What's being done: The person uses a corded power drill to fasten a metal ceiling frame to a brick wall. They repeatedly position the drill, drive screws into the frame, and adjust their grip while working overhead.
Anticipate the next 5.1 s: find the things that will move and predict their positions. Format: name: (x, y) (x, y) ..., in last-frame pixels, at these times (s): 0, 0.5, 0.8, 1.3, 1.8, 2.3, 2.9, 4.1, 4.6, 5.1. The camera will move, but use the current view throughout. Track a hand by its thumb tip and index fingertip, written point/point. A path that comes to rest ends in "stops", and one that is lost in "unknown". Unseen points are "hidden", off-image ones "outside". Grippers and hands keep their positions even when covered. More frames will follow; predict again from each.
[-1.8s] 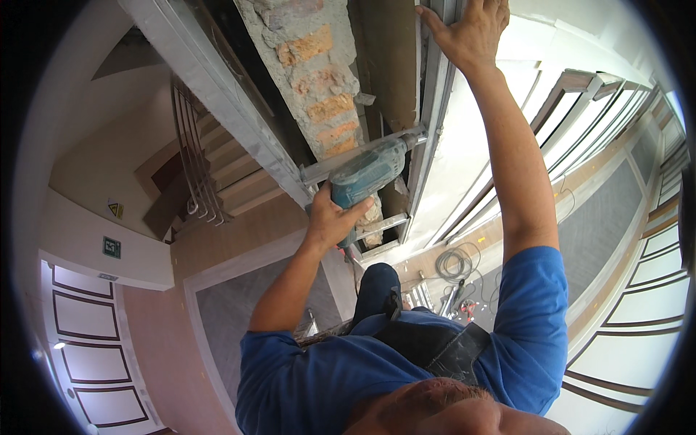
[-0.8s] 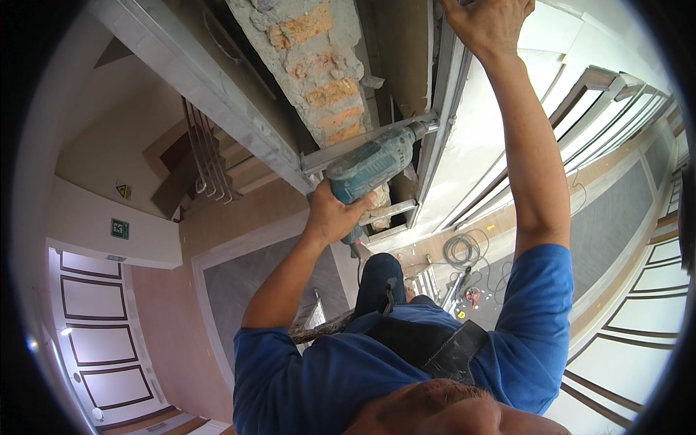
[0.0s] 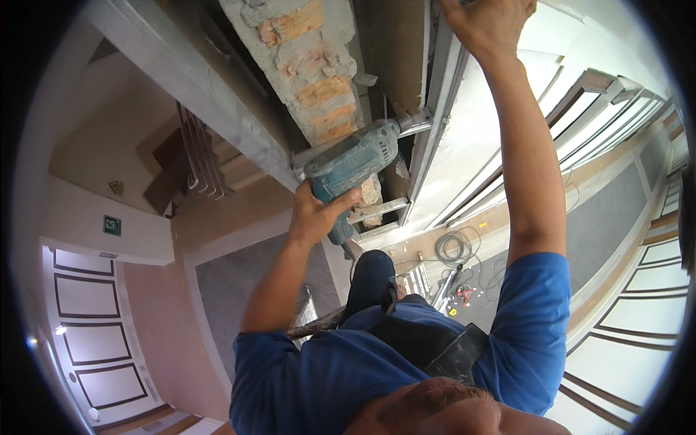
teal corded power drill: (351, 163) (354, 154) (356, 153) (357, 152) (365, 151) (362, 154) (360, 169) (349, 168) (350, 193) (349, 182)
left hand: (358, 192)/(346, 175) (355, 182)/(344, 158) (358, 181)/(346, 153) (358, 181)/(347, 150) (363, 181)/(348, 144) (363, 183)/(348, 152) (364, 198)/(355, 178) (348, 191)/(346, 181) (349, 212)/(361, 202) (352, 202)/(359, 192)
right hand: outside outside outside outside outside outside outside (412, 134)/(394, 134) (395, 166)/(376, 166) (384, 156)/(369, 154)

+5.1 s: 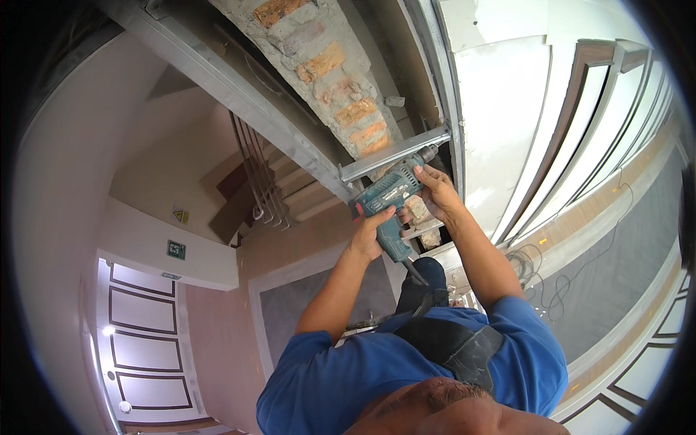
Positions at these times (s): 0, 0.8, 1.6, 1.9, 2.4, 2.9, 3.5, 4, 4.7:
teal corded power drill: (388, 191) (391, 176) (392, 171) (392, 171) (393, 170) (393, 161) (378, 186) (372, 180) (380, 176)
left hand: (391, 208)/(398, 200) (399, 187)/(396, 184) (399, 187)/(392, 181) (401, 187)/(392, 178) (401, 187)/(389, 176) (400, 176)/(391, 166) (376, 201)/(373, 195) (374, 194)/(374, 185) (382, 189)/(379, 182)
right hand: (416, 165)/(405, 166) (426, 151)/(410, 153) (430, 149)/(411, 151) (431, 149)/(411, 149) (446, 150)/(415, 153) (451, 143)/(417, 151) (451, 150)/(441, 154) (450, 146)/(443, 147) (457, 136)/(448, 133)

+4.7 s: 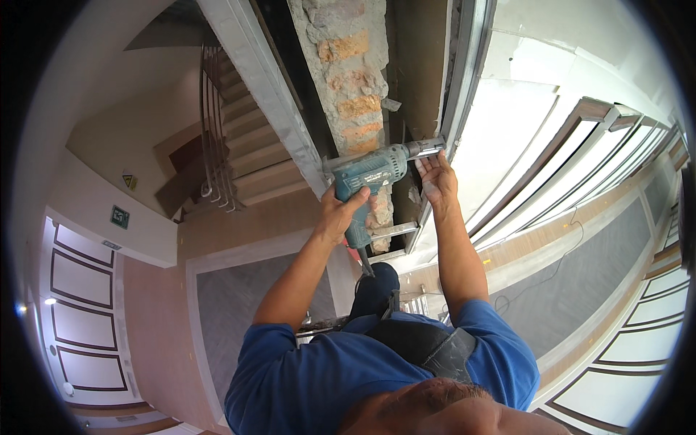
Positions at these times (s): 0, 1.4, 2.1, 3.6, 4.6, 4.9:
teal corded power drill: (368, 174) (365, 177) (369, 175) (360, 175) (354, 181) (361, 182)
left hand: (368, 189)/(364, 180) (367, 191)/(364, 183) (371, 187)/(365, 179) (359, 189)/(357, 180) (348, 195)/(354, 189) (355, 198)/(361, 190)
right hand: (442, 150)/(433, 146) (448, 143)/(446, 139) (445, 138)/(442, 138) (443, 136)/(436, 135) (445, 168)/(433, 171) (440, 159)/(427, 145)

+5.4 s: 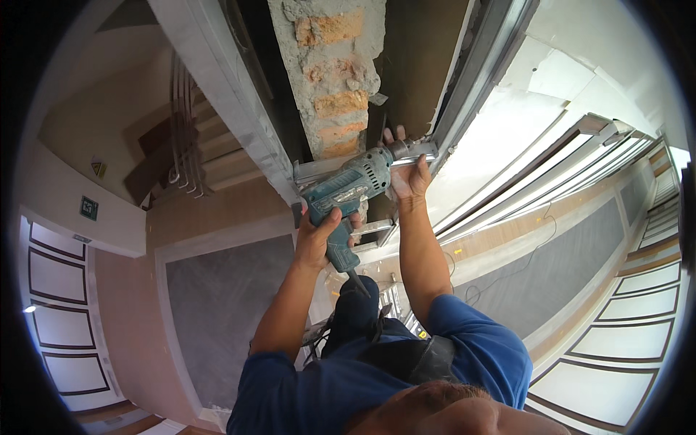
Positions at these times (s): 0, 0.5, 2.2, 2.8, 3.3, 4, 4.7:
right hand: (425, 157)/(413, 130) (424, 140)/(418, 130) (397, 148)/(383, 141) (429, 174)/(399, 138) (431, 161)/(410, 140) stops

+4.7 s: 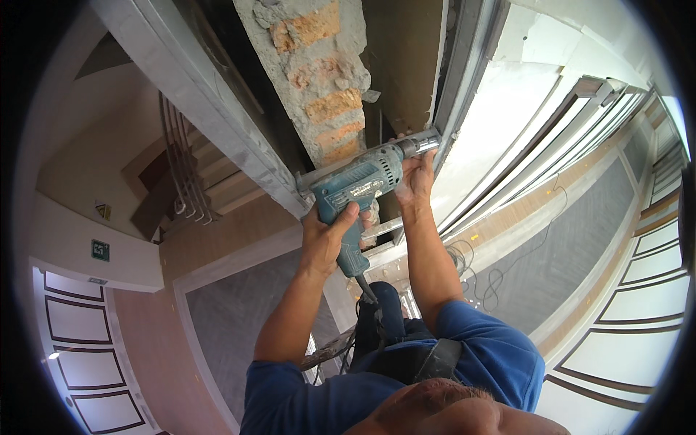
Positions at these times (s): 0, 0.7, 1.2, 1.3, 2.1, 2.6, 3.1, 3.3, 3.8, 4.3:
left hand: (358, 202)/(356, 195) (358, 194)/(360, 188) (358, 191)/(359, 185) (358, 192)/(359, 187) (360, 191)/(361, 187) (359, 197)/(360, 182) (355, 199)/(361, 186) stops

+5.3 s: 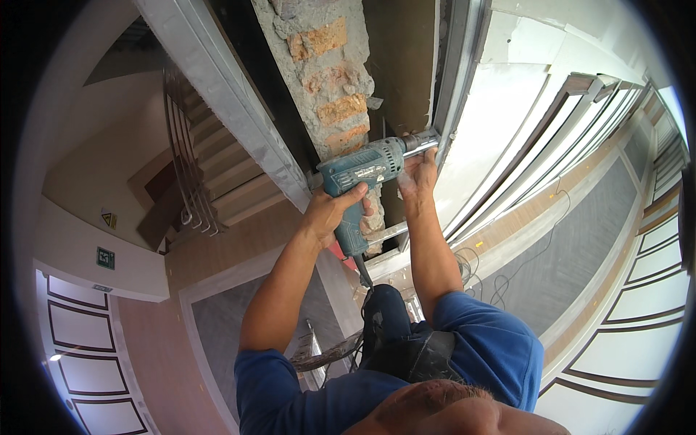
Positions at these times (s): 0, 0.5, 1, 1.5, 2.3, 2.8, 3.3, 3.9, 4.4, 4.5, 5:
teal corded power drill: (361, 170) (359, 171) (359, 171) (365, 166) (370, 160) (372, 160) (373, 159) (376, 159) (378, 157) stops
left hand: (367, 186)/(367, 183) (367, 187)/(366, 183) (366, 187)/(364, 184) (372, 184)/(369, 179) (378, 185)/(375, 181) (385, 185)/(376, 172) (385, 185)/(375, 170) (387, 185)/(377, 172) (388, 184)/(378, 171) stops

